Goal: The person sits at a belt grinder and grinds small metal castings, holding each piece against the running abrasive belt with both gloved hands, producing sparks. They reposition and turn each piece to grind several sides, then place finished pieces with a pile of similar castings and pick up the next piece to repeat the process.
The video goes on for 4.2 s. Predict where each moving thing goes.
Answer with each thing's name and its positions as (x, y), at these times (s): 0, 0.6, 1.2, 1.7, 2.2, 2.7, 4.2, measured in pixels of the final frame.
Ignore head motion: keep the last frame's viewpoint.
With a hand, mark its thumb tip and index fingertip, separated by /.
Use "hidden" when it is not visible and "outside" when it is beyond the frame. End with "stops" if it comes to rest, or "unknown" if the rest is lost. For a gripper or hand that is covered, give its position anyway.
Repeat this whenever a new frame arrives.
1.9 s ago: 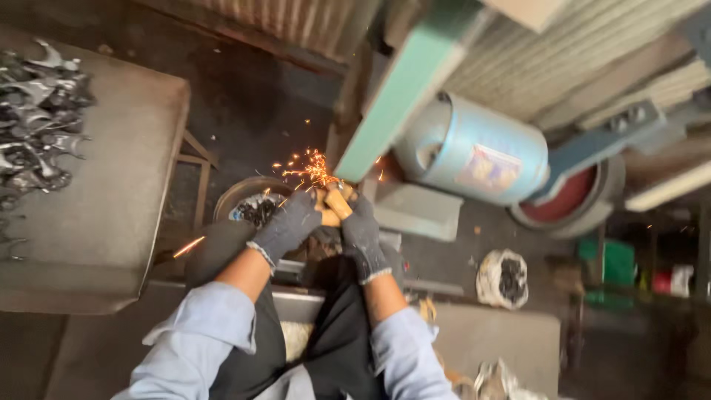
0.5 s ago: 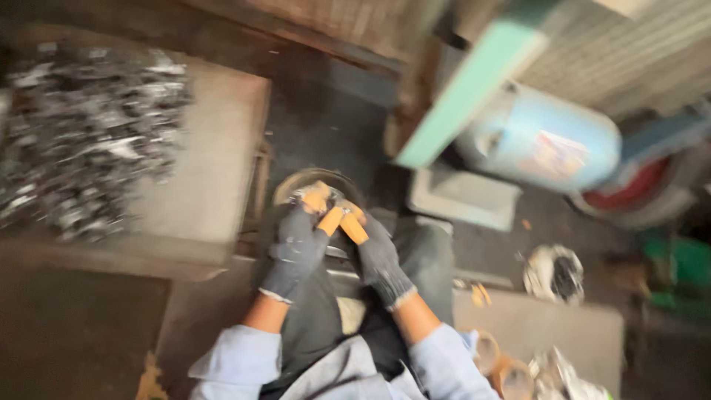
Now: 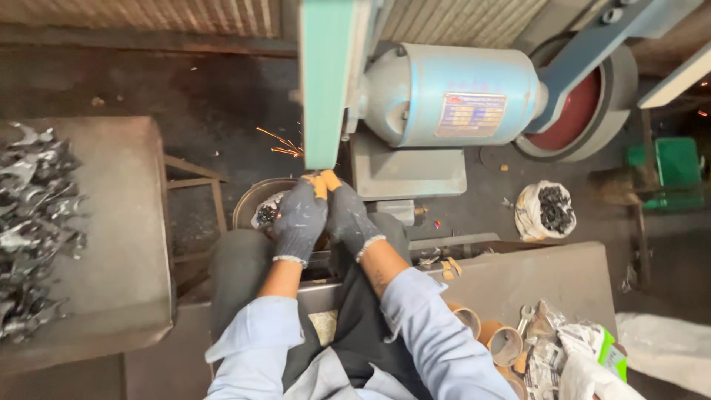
forked metal casting: (319, 173) (322, 178) (322, 188) (316, 179) (316, 179) (336, 181) (319, 222)
left hand: (317, 185)/(310, 186) (321, 187)/(323, 180) (315, 209)/(317, 194) (315, 201)/(310, 190) (314, 196)/(316, 183) (329, 193)/(327, 190) (328, 249)/(332, 225)
right hand: (317, 177)/(309, 176) (333, 181)/(332, 176) (327, 192)/(328, 185) (325, 176)/(306, 178) (319, 183)/(314, 180) (344, 186)/(337, 177) (320, 251)/(314, 216)

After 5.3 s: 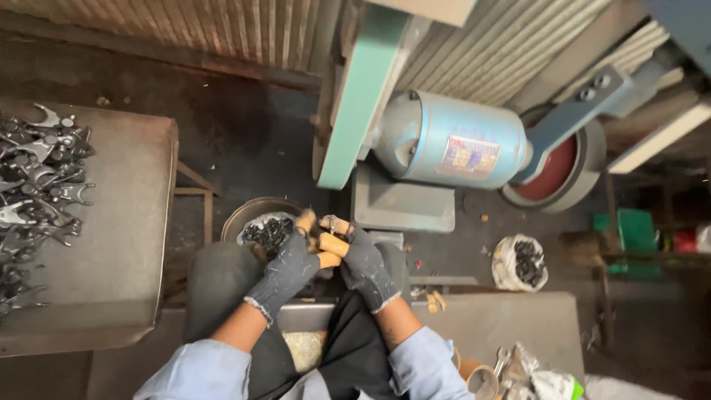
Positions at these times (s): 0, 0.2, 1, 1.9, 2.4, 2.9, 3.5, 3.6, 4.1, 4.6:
forked metal casting: (320, 230) (325, 199) (349, 196) hidden hidden hidden hidden hidden hidden hidden
forked metal casting: hidden hidden hidden (323, 259) (324, 196) (332, 224) (351, 250) (357, 262) (359, 296) (346, 312)
left hand: (335, 258)/(335, 227) (319, 232)/(321, 224) (316, 217)/(313, 215) (304, 268)/(300, 247) (323, 212)/(309, 212) (329, 243)/(339, 232) (338, 256)/(356, 259) (338, 261)/(359, 262) (325, 296)/(356, 293) (313, 306)/(319, 307)
right hand: (329, 236)/(323, 225) (324, 210)/(324, 205) (368, 197)/(374, 184) (340, 252)/(327, 243) (329, 187)/(312, 185) (339, 247)/(342, 226) (354, 256)/(350, 246) (371, 263)/(365, 254) (369, 310)/(364, 286) (349, 331)/(364, 321)

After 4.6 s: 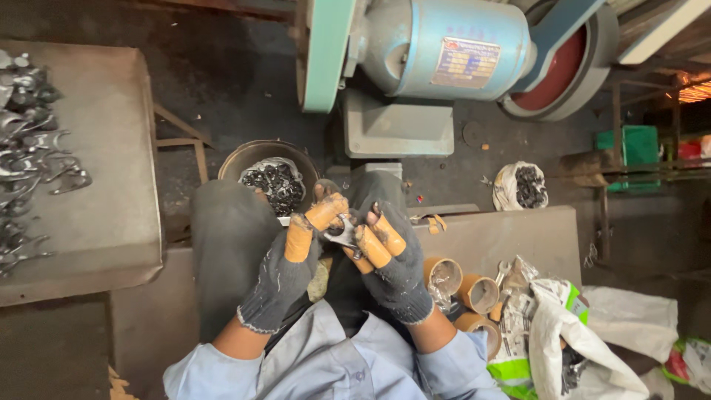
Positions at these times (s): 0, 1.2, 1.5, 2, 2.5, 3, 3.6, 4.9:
forked metal casting: hidden hidden hidden (292, 184) (321, 130) (328, 118) (335, 145) (310, 115)
left hand: (312, 231)/(319, 233) (136, 193)/(132, 183) (96, 191)/(99, 180) (289, 206)/(275, 166) (314, 163)/(303, 153) (317, 127)/(306, 120) (334, 158)/(321, 139) (310, 134)/(312, 128)
right hand: (348, 246)/(360, 232) (366, 269)/(369, 226) (250, 277)/(243, 236) (292, 193)/(281, 179) (330, 135)/(305, 134) (336, 126)/(331, 126) (340, 137)/(340, 120) (316, 117)/(312, 120)

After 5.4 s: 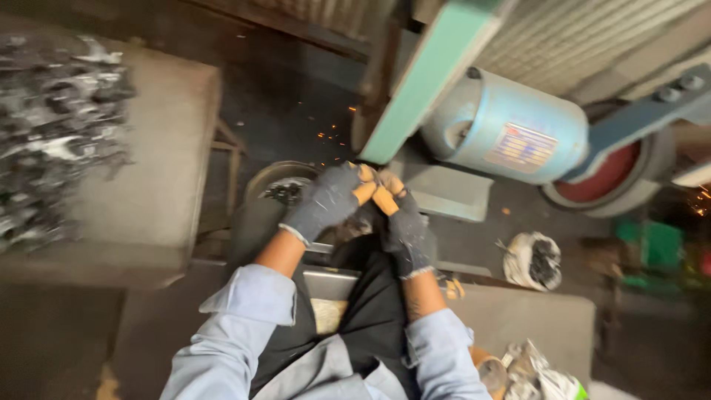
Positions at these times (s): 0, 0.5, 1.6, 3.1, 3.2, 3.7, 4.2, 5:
forked metal casting: (375, 178) (364, 178) (358, 173) hidden hidden hidden hidden hidden
forked metal casting: (121, 159) (121, 159) (121, 159) hidden hidden hidden (351, 167) (388, 176)
left hand: (370, 190)/(364, 182) (362, 188)/(374, 184) (348, 190)/(353, 177) (181, 155)/(183, 143) (156, 154)/(159, 145) (348, 237)/(343, 212) (352, 183)/(346, 173) (380, 192)/(378, 179)
right hand: (376, 194)/(370, 182) (350, 194)/(351, 173) (350, 183)/(345, 172) (368, 207)/(366, 190) (360, 218)/(357, 200) (355, 204)/(343, 208) (361, 168)/(346, 163) (395, 185)/(391, 170)

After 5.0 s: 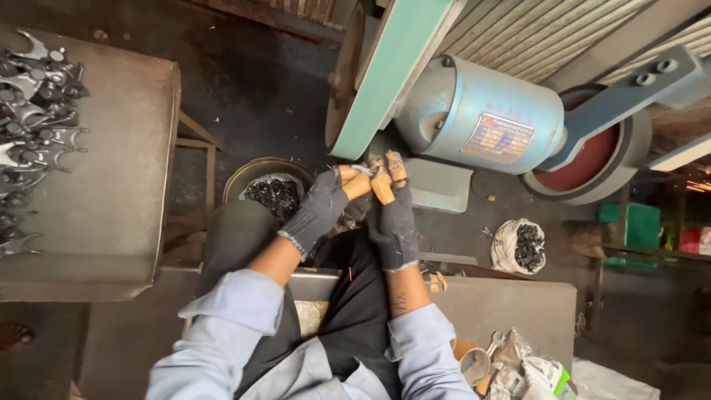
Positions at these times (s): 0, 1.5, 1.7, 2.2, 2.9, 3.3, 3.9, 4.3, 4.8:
forked metal casting: (364, 170) (325, 157) (352, 164) (350, 190) (347, 197) (344, 175) (332, 193) (333, 171) (346, 173)
left hand: (357, 187)/(355, 174) (319, 172)/(321, 162) (342, 178)/(341, 170) (349, 212)/(354, 189) (351, 224)/(347, 186) (345, 191)/(351, 189) (335, 216)/(337, 185) (328, 193)/(334, 193) (328, 184)/(323, 167)
right hand: (371, 179)/(367, 164) (335, 164)/(329, 166) (360, 172)/(353, 168) (343, 210)/(340, 190) (333, 219)/(336, 192) (335, 197)/(332, 177) (338, 197)/(334, 188) (346, 182)/(339, 174) (375, 170)/(366, 165)

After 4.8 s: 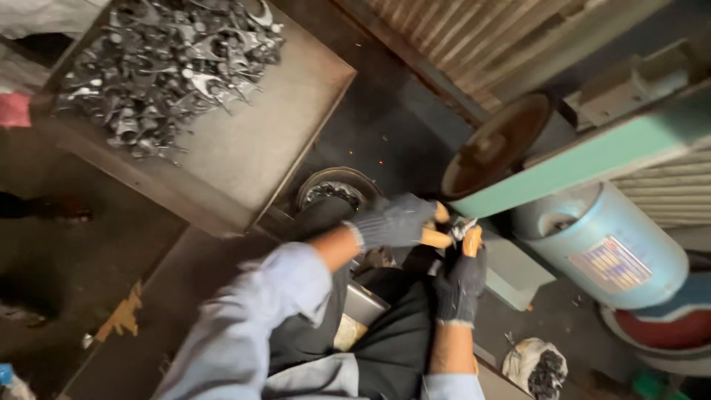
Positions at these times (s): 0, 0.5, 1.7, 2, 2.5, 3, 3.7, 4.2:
forked metal casting: hidden (255, 108) (423, 213) (438, 223) (451, 236) (440, 283) hidden hidden
left hand: (430, 228)/(429, 211) (266, 127)/(263, 102) (419, 222)/(424, 215) (424, 223)/(427, 216) (438, 252)/(441, 225) (414, 297)/(415, 245) (274, 97)/(269, 96) (390, 257)/(395, 243)
right hand: (470, 235)/(460, 226) (353, 261)/(362, 244) (430, 219)/(419, 216) (444, 228)/(439, 224) (483, 242)/(473, 235) (457, 285)/(461, 263) outside (420, 316)/(428, 297)

